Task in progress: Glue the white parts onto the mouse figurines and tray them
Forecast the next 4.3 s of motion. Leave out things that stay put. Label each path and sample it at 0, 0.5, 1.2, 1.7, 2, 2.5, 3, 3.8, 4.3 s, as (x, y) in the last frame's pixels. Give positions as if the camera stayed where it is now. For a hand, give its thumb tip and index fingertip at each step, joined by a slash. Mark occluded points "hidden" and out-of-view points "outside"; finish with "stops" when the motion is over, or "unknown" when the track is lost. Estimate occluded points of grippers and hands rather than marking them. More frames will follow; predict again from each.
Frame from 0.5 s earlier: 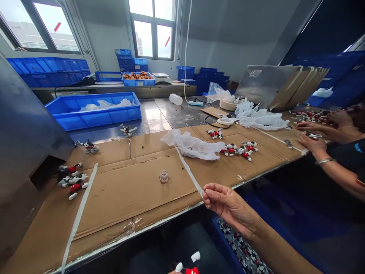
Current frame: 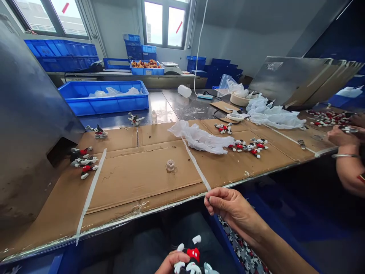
mouse figurine with red shorts: hidden (184, 249) (176, 245) (178, 246) (179, 250) (179, 250) (178, 249) (175, 256) (164, 259)
tiny black figurine part: hidden (197, 217) (195, 226) (199, 231) (200, 227) (196, 220) (197, 225) (178, 176) (168, 163)
right hand: (208, 200)/(207, 199) (193, 215)/(194, 216) (193, 222)/(193, 224) (200, 226)/(200, 231) (200, 223)/(203, 233) (195, 217)/(199, 229) (194, 219)/(195, 222) (179, 174)/(179, 177) (169, 159)/(170, 164)

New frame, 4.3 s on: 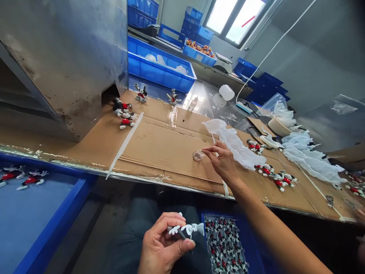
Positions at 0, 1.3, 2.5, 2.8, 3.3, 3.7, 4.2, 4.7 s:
mouse figurine with red shorts: (184, 228) (186, 229) (183, 240) (183, 240) (184, 241) (183, 238) (186, 244) (195, 259)
tiny black figurine part: (202, 151) (219, 166) (192, 227) (192, 228) (192, 229) (193, 230) (197, 232) (198, 239)
left hand: (194, 241)/(186, 230) (196, 234)/(191, 223) (191, 248)/(185, 237) (190, 247)/(185, 236) (192, 250)/(187, 237) (188, 245)/(184, 235) (195, 257)/(185, 237) (201, 271)/(199, 254)
right hand: (205, 148)/(202, 152) (223, 167)/(221, 167) (196, 223)/(194, 233) (196, 225)/(193, 234) (195, 226)/(193, 239) (196, 225)/(191, 236) (198, 229)/(193, 229) (202, 237)/(200, 247)

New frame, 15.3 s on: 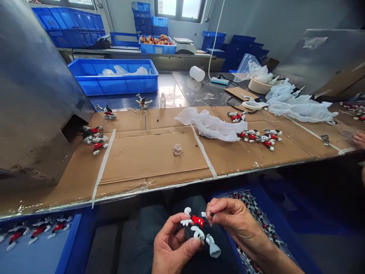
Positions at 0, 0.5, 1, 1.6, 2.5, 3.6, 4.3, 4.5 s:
mouse figurine with red shorts: (198, 227) (199, 240) (201, 255) (199, 248) (199, 250) (197, 244) (194, 241) (194, 236)
tiny black figurine part: (211, 215) (204, 227) (198, 236) (197, 234) (196, 234) (198, 225) stops
left hand: (200, 238)/(190, 220) (199, 234)/(199, 232) (201, 239)/(205, 247) (198, 239)/(202, 245) (197, 238)/(202, 245) (196, 234)/(199, 234) (194, 234)/(198, 234) (191, 228)/(193, 221)
right hand: (211, 218)/(213, 213) (206, 229)/(206, 226) (203, 239)/(199, 236) (198, 230)/(198, 237) (200, 232)/(197, 235) (197, 218)/(202, 231) (195, 221)/(197, 230) (196, 219)/(197, 226)

